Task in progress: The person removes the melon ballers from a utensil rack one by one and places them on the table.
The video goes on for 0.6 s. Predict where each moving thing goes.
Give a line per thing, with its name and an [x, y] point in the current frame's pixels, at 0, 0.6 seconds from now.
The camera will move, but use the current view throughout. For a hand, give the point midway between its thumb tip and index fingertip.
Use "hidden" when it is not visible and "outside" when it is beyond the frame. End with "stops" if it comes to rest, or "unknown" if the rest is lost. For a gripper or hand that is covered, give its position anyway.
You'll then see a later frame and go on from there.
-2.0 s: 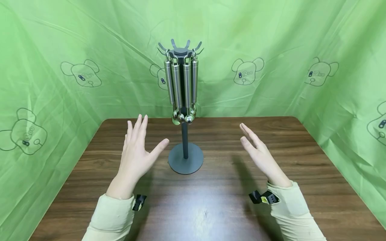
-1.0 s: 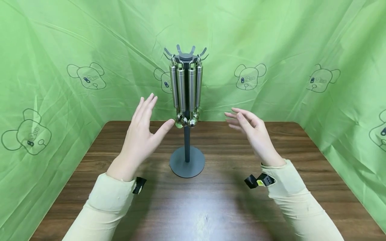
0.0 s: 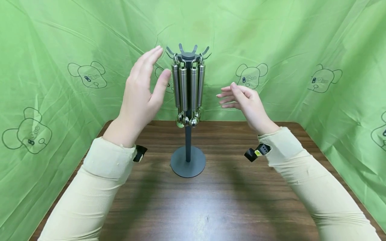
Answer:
left hand: [163, 58] [177, 48]
right hand: [225, 86] [210, 81]

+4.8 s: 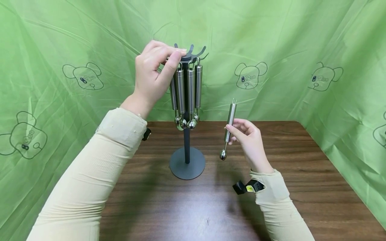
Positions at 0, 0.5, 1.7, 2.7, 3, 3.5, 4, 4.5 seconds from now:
small steel melon baller: [229, 129] [229, 141] [222, 151] [216, 162] [214, 164] [213, 167] [212, 168] [210, 167]
right hand: [228, 124] [228, 136] [221, 147] [214, 155] [213, 158] [211, 161] stops

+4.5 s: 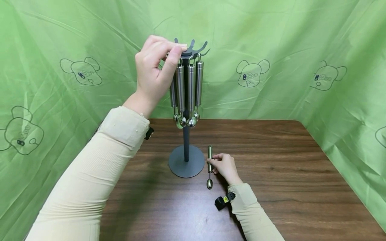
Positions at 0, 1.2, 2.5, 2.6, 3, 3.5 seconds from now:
right hand: [209, 161] [208, 159] [208, 124] [208, 120] [205, 105] [198, 93]

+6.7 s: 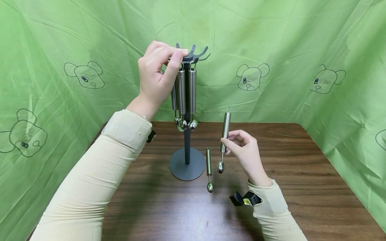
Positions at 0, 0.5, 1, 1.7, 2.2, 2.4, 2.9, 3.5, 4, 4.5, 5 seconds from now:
oval-scoop steel melon baller: [224, 140] [225, 148] [223, 153] [223, 159] [222, 161] [221, 163] [217, 168] stops
right hand: [224, 139] [224, 146] [222, 151] [222, 157] [222, 159] [221, 161] [217, 165] stops

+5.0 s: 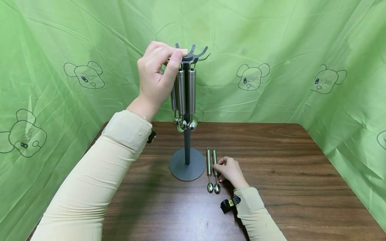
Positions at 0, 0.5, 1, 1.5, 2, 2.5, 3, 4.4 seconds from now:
right hand: [215, 167] [215, 166] [217, 158] [212, 147] [210, 134] [208, 115] [195, 102] [193, 98]

